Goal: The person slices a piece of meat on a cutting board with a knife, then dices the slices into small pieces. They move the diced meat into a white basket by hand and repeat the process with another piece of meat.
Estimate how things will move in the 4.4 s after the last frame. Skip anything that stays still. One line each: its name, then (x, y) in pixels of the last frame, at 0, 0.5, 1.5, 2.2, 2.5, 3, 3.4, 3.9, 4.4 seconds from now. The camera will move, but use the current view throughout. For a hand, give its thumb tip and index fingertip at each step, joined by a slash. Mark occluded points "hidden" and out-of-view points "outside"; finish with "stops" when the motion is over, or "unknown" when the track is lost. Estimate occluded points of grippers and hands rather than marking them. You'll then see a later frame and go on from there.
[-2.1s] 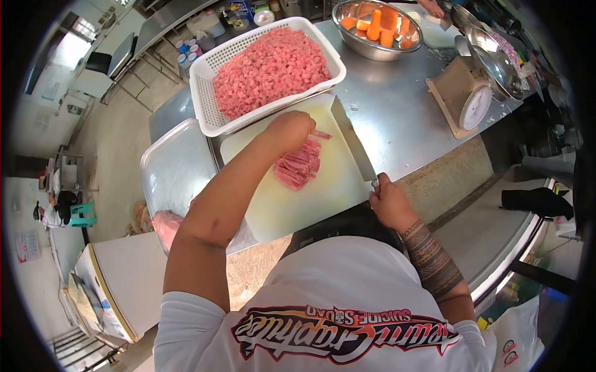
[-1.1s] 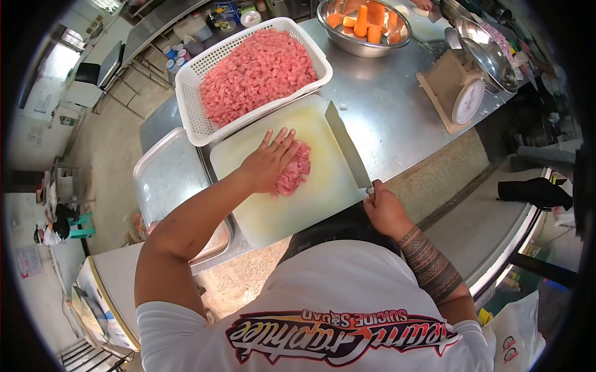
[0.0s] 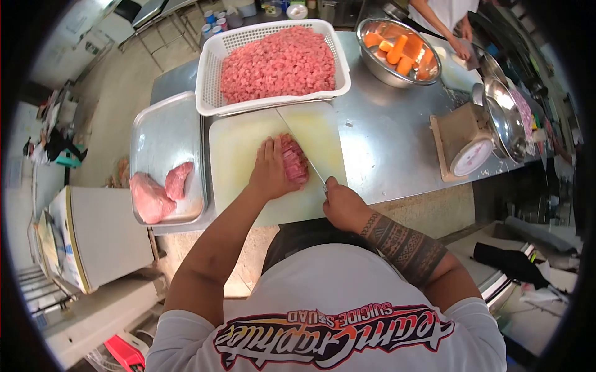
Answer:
steel cleaver: (301, 147) (300, 146) (305, 158) (307, 155) (305, 157) (300, 155) (300, 155) (287, 150) (284, 150)
left hand: (300, 184)/(276, 138) (294, 186)/(260, 146) (296, 179)/(274, 145) (285, 156)/(271, 146) (277, 158)/(271, 144) (280, 158)/(273, 148) (285, 164)/(284, 151) stops
right hand: (330, 200)/(332, 192) (337, 192)/(338, 183) (340, 205)/(335, 187) (345, 196)/(344, 188) (345, 199)/(347, 191) (343, 205)/(345, 196) (336, 205)/(337, 197) (318, 202)/(321, 193) (314, 206)/(315, 197)

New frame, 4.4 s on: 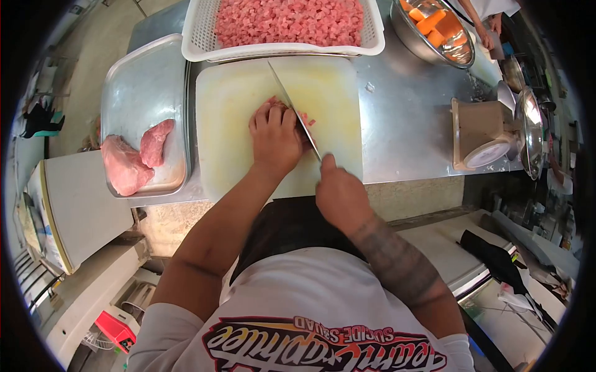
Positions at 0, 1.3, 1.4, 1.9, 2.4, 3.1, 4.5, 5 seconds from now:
steel cleaver: (294, 111) (308, 138) (300, 128) (313, 118) (301, 128) (305, 137) (270, 101) (308, 125)
bundle of raw meat strips: (290, 126) (289, 130) (288, 130) (285, 131) (285, 133) (286, 134) (281, 137) (280, 135)
pile of diced raw meat: (305, 121) (305, 121) (305, 121) (328, 128) (321, 120) (321, 120) (321, 120) (331, 121)
left hand: (294, 129)/(291, 113) (285, 125)/(283, 108) (285, 126)/(283, 108) (279, 119)/(277, 108) (278, 122)/(275, 102) (277, 122)/(272, 105) (275, 126)/(272, 109) (269, 123)/(268, 116)
right hand: (326, 185)/(329, 174) (340, 216)/(343, 201) (335, 208)/(337, 194) (341, 182)/(342, 170) (346, 203)/(347, 192) (355, 210)/(355, 192) (309, 162)/(309, 144) (350, 194)/(353, 180)

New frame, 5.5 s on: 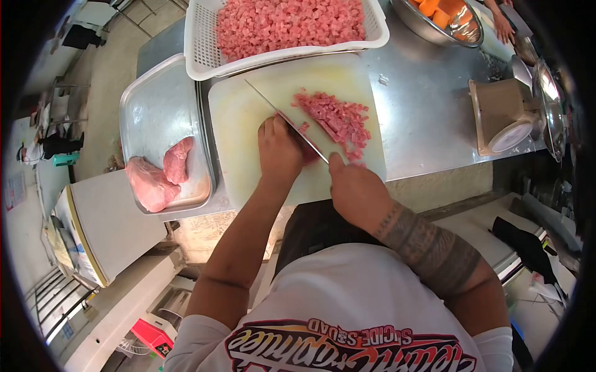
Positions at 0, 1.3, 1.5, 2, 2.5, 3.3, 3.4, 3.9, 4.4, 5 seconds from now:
steel cleaver: (287, 120) (279, 113) (284, 116) (315, 125) (312, 130) (319, 135) (316, 139) (328, 122) (328, 133) (320, 138)
left hand: (290, 130)/(285, 120) (285, 132)/(281, 121) (285, 132)/(280, 118) (321, 177)/(322, 171) (329, 166)/(329, 159) (324, 167)/(322, 161) (326, 169)/(322, 158) (348, 187)/(345, 181) (336, 162)/(329, 161) (325, 162)/(323, 157)
right hand: (340, 180)/(338, 171) (326, 169)/(325, 160) (327, 166)/(329, 155) (357, 181)/(363, 168) (358, 183)/(363, 167) (363, 182)/(368, 166) (359, 184)/(365, 170) (367, 168)/(373, 157) (372, 178)/(376, 165) (366, 184)/(369, 167)

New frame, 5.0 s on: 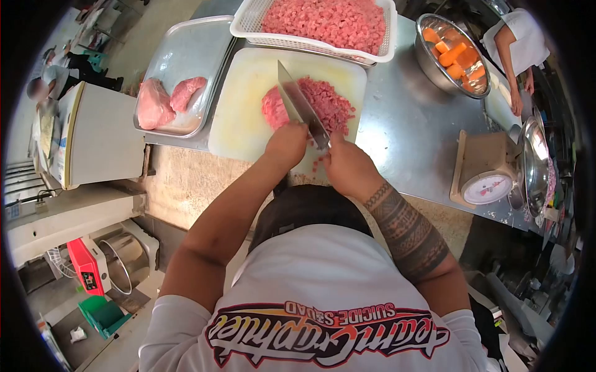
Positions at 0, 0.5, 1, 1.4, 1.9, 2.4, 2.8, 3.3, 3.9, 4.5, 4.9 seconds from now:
steel cleaver: (302, 106) (317, 82) (321, 90) (324, 106) (399, 143) (344, 113) (344, 110) (370, 89) (385, 133) (381, 113) (379, 111)
pile of diced raw meat: (328, 106) (328, 106) (328, 106) (328, 106) (327, 109) (326, 108) (328, 104) (349, 19) hidden hidden hidden
left hand: (301, 137)/(301, 134) (304, 171)/(298, 137) (305, 142)/(302, 113) (343, 121)/(359, 93) (344, 184)/(348, 133) (352, 137)/(344, 99) (358, 135)/(350, 98) (365, 19)/outside (340, 99)/(306, 69) (366, 110)/(353, 80) (366, 106)/(348, 77)
right hand: (326, 158)/(335, 148) (342, 139)/(349, 133) (362, 144)/(367, 137) (383, 160)/(378, 149) (412, 194)/(413, 190) (350, 153)/(353, 156) (349, 162)/(351, 164) (387, 131)/(384, 134) (393, 174)/(392, 174) (383, 150)/(382, 149) (379, 150)/(377, 147)

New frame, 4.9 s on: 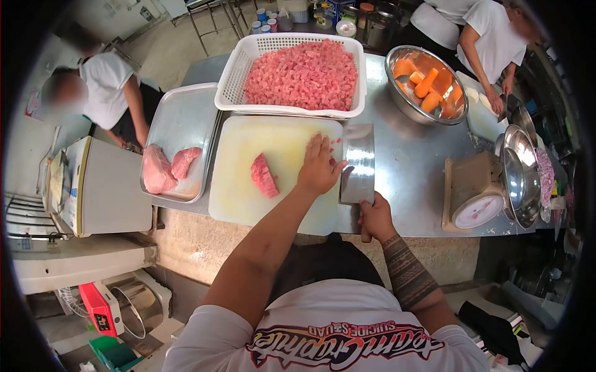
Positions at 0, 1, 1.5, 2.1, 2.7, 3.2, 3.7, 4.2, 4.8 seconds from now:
steel cleaver: (358, 164) (322, 159) (318, 191) (282, 181) (266, 167) (263, 173) (260, 160) (261, 180) (254, 170)
left hand: (344, 162)/(324, 136) (308, 112)/(292, 88) (259, 150)/(256, 141) (262, 167)/(262, 159) (265, 170)/(263, 162) (255, 170)/(257, 161) (262, 172)/(259, 163) (254, 171)/(255, 166) (252, 167)/(253, 163)
right hand: (361, 200)/(360, 198) (341, 208)/(344, 203) (334, 233)/(339, 230) (302, 245)/(307, 231) (283, 223)/(287, 213) (283, 236)/(286, 226) (275, 216)/(278, 205) (277, 241)/(285, 225) (273, 231)/(278, 225)

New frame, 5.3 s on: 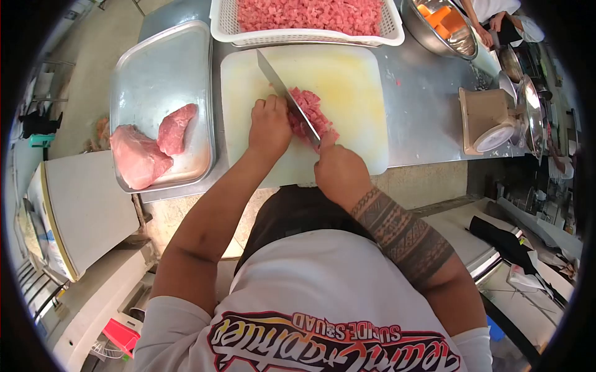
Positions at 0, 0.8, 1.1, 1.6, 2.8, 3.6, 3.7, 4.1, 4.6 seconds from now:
steel cleaver: (288, 99) (281, 88) (279, 94) (294, 94) (403, 139) (317, 118) (307, 121) (325, 48) (394, 124)
bundle of raw meat strips: (305, 116) (307, 113) (309, 113) (309, 113) (323, 132) (309, 120) (303, 117) (316, 48) outside
left hand: (283, 115)/(283, 108) (277, 119)/(279, 115) (276, 124)/(281, 120) (302, 175)/(320, 155) (327, 153)/(329, 108) (336, 156)/(324, 112) (332, 151)/(322, 111) (353, 81)/(339, 32) (281, 16)/(275, 13)
right hand: (323, 160)/(328, 148) (320, 146)/(325, 131) (318, 154)/(321, 147) (327, 152)/(335, 140) (402, 188)/(399, 186) (318, 180)/(318, 172) (314, 185)/(314, 176) (338, 145)/(336, 127) (403, 183)/(400, 174)

